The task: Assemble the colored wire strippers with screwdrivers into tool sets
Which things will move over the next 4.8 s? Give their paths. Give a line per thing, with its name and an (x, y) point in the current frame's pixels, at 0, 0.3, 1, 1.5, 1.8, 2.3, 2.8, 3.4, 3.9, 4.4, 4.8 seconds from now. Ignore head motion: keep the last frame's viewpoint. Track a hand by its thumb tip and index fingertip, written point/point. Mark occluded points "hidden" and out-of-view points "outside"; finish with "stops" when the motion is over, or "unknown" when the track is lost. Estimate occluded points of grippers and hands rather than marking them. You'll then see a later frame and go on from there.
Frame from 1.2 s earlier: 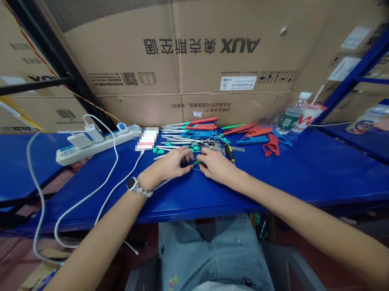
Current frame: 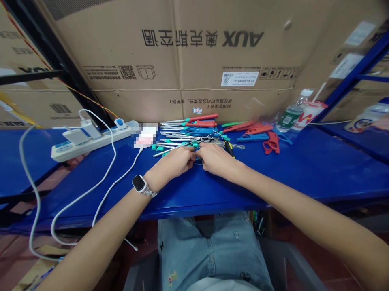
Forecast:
left hand: (189, 162)/(191, 168) (193, 158)/(191, 165) (185, 168)/(197, 164) (202, 167)/(199, 160) (197, 165)/(199, 165) (193, 163)/(198, 163) (189, 164)/(200, 156) (193, 165)/(198, 164) (179, 162)/(194, 149) (179, 164)/(195, 147) (228, 144)/(232, 144)
right hand: (206, 158)/(199, 160) (204, 162)/(197, 159) (205, 167)/(199, 162) (202, 163)/(204, 161) (204, 161)/(204, 160) (202, 161)/(202, 164) (204, 164)/(199, 155) (213, 167)/(207, 160) (213, 167)/(206, 161) (214, 165)/(205, 153) (241, 149)/(232, 146)

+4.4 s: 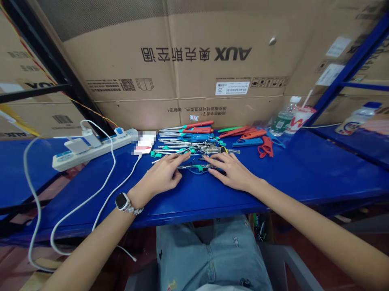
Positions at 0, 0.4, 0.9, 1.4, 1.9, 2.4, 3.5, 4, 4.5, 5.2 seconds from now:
blue plastic handle cover: hidden hidden hidden hidden (194, 135) (202, 165) stops
left hand: (177, 170)/(192, 153) (223, 149)/(226, 149) (222, 151)/(224, 151) (178, 140)/(181, 137) (194, 141)/(197, 129) (198, 172)/(196, 163) stops
right hand: (210, 170)/(201, 158) (235, 154)/(227, 151) (233, 155)/(227, 154) (192, 140)/(190, 135) (200, 135)/(192, 130) (203, 172)/(201, 163) (203, 172)/(201, 164) (202, 172)/(199, 164) (202, 172)/(199, 164) (206, 170)/(203, 163)

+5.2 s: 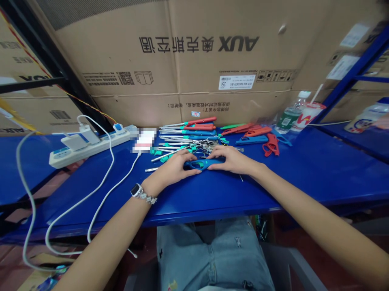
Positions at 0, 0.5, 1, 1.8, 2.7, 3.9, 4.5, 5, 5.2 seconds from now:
left hand: (202, 171)/(199, 162) (204, 169)/(200, 162) (202, 169)/(200, 161) (201, 174)/(198, 161) (202, 173)/(197, 165) (197, 166)/(198, 161) (190, 165)/(194, 161) stops

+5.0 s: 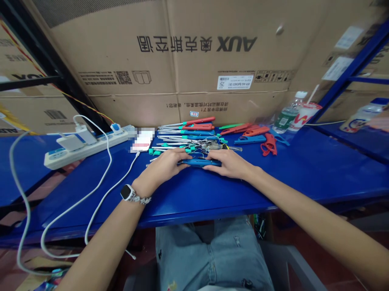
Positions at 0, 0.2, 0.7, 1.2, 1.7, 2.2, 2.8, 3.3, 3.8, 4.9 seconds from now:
blue lighter body with metal tube and green trigger: (198, 164) (198, 163) (198, 161) (200, 149) (199, 152) (205, 156) (203, 159) (204, 158) (203, 159) (201, 155)
left hand: (189, 164)/(194, 160) (190, 163)/(194, 159) (190, 162)/(191, 153) (208, 141)/(205, 152) (203, 136)/(207, 147) (205, 159)/(202, 161) (195, 165)/(199, 163) (205, 162)/(203, 164) (206, 163)/(206, 162) (207, 163)/(197, 168)
right hand: (204, 168)/(208, 165) (204, 168)/(208, 165) (205, 164)/(212, 164) (200, 148)/(207, 155) (194, 156)/(206, 163) (208, 147)/(209, 152) (207, 151)/(212, 153) (212, 144)/(217, 151) (210, 144)/(218, 151) (207, 148)/(212, 151)

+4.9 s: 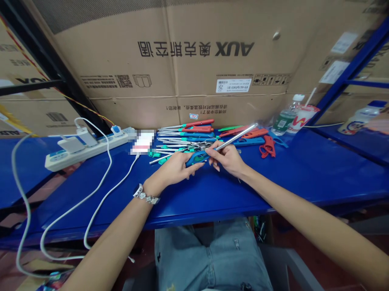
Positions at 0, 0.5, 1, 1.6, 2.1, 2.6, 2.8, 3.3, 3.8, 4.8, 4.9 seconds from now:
blue lighter body with metal tube and green trigger: (200, 158) (202, 160) (201, 156) (208, 151) (188, 168) (191, 170) (194, 172) (193, 169) (196, 166) (193, 168) (193, 167)
blue plastic handle cover: (196, 158) (197, 160) (197, 158) (208, 160) (190, 165) (188, 165) (201, 168) (196, 166) (200, 163) (196, 165) (196, 164)
left hand: (205, 165)/(196, 170) (202, 167)/(199, 166) (205, 164)/(197, 167) (186, 141)/(183, 157) (181, 143)/(174, 161) (189, 172)/(188, 162) (193, 177)/(192, 166) (193, 173)/(193, 163) (194, 168)/(193, 162) (193, 172)/(191, 160) (194, 174)/(192, 159)
right hand: (205, 151)/(210, 153) (202, 164)/(207, 161) (205, 151)/(211, 155) (199, 139)/(203, 144) (185, 171)/(185, 163) (188, 177)/(192, 169) (198, 175)/(196, 168) (200, 167)/(196, 166) (202, 168)/(195, 162) (201, 168)/(197, 165) (202, 166)/(198, 165)

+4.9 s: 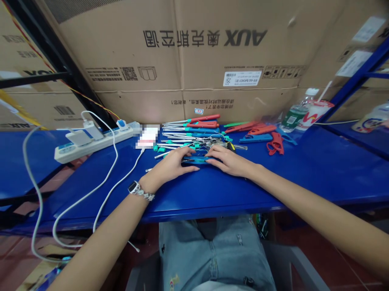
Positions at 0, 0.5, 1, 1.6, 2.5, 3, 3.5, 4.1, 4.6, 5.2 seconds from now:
blue plastic handle cover: (201, 159) (201, 162) (202, 154) (207, 152) (197, 156) (197, 156) (197, 156) (197, 156) (197, 156) (203, 154)
left hand: (199, 169)/(197, 155) (201, 171)/(196, 154) (200, 170)/(195, 152) (201, 170)/(200, 160) (190, 169)/(194, 169) (189, 169)/(193, 168) (181, 169)/(191, 168) (182, 168)/(185, 167) (189, 168)/(191, 167) (188, 168)/(188, 167)
right hand: (207, 162)/(202, 161) (207, 165)/(201, 161) (209, 155)/(202, 154) (216, 150)/(209, 143) (203, 167)/(202, 164) (203, 169)/(198, 166) (203, 168)/(198, 167) (203, 169)/(198, 166) (202, 169)/(198, 166) (204, 153)/(206, 153)

